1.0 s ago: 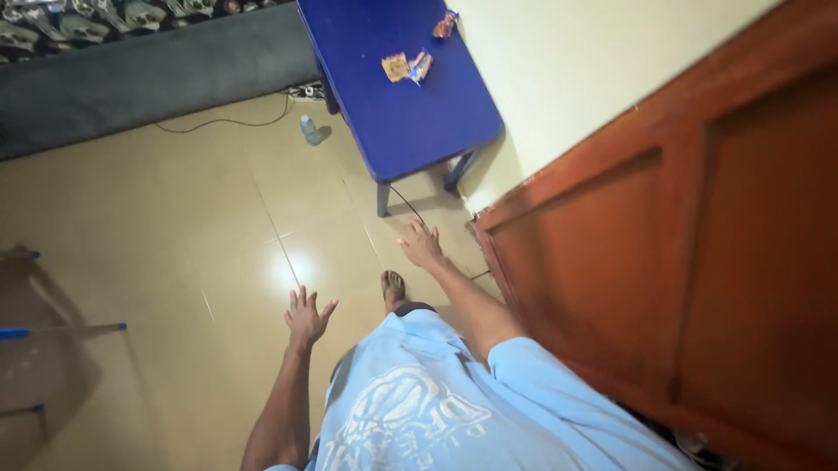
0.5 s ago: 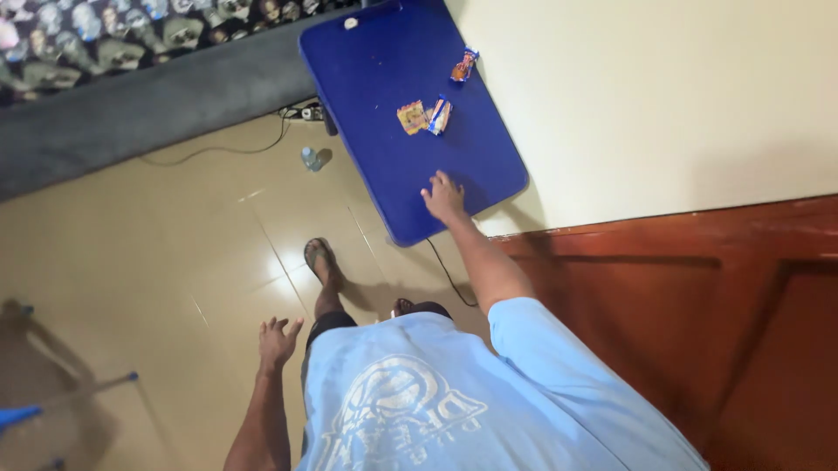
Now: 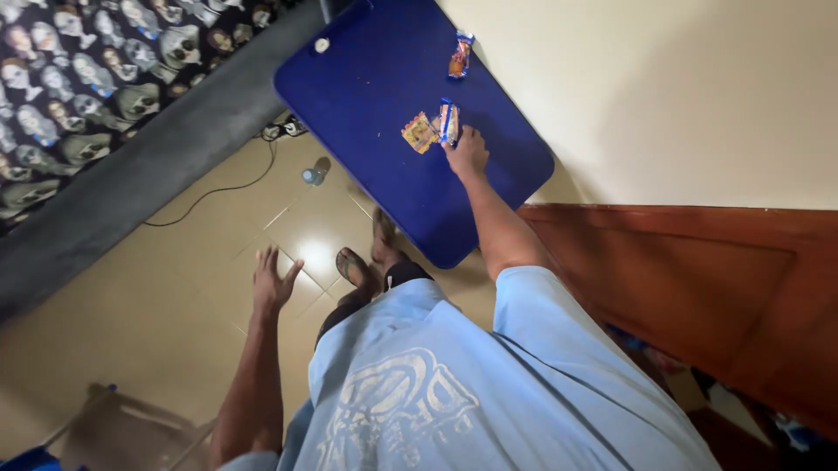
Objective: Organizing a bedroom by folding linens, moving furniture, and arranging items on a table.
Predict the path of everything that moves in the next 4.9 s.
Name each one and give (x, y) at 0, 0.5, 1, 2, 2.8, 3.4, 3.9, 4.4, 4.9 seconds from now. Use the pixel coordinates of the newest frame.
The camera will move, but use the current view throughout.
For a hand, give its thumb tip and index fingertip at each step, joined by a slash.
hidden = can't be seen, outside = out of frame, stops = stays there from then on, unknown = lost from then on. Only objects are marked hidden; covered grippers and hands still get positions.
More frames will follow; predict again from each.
blue and white snack wrapper: (449, 123) (445, 118) (443, 92) (399, 174) (379, 299) (429, 369) (423, 390) stops
orange and blue snack wrapper: (460, 56) (460, 56) (464, 44) (415, 142) (396, 344) outside (425, 365) stops
left hand: (303, 262)/(279, 249) (397, 166)/(381, 154) (408, 120)/(395, 111) (410, 165)/(408, 153) (383, 334)/(385, 327) (440, 466)/(440, 444) (410, 404)/(404, 381) (308, 264)/(310, 259) (354, 258)/(353, 245)
right hand: (444, 143)/(464, 127) (437, 121)/(472, 98) (448, 61)/(460, 57) (411, 149)/(421, 151) (383, 351)/(383, 355) outside (394, 387)/(386, 379) (354, 305)/(354, 304) (354, 286)/(357, 284)

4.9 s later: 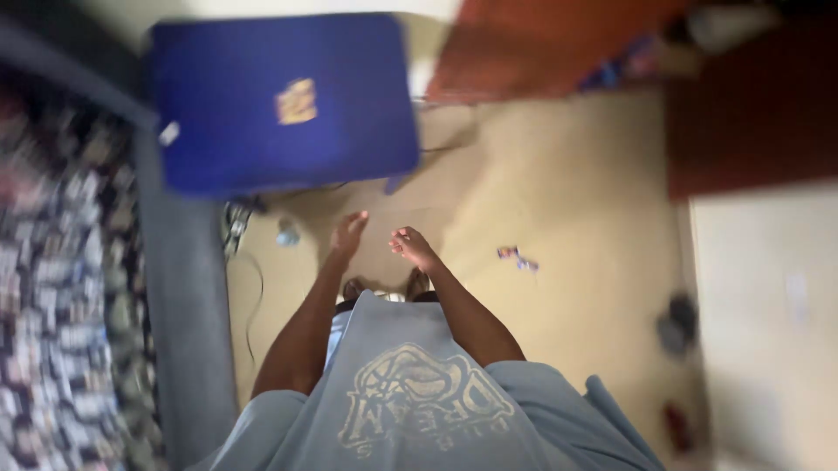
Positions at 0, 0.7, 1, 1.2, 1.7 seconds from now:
left hand: (368, 213)/(360, 212) (593, 306)/(585, 289) (609, 340)/(616, 324) (638, 362)/(632, 353) (746, 436)/(744, 421)
right hand: (393, 232)/(394, 232) (617, 338)/(618, 342) (645, 392)/(641, 398) (654, 410)/(650, 416) (748, 443)/(742, 445)

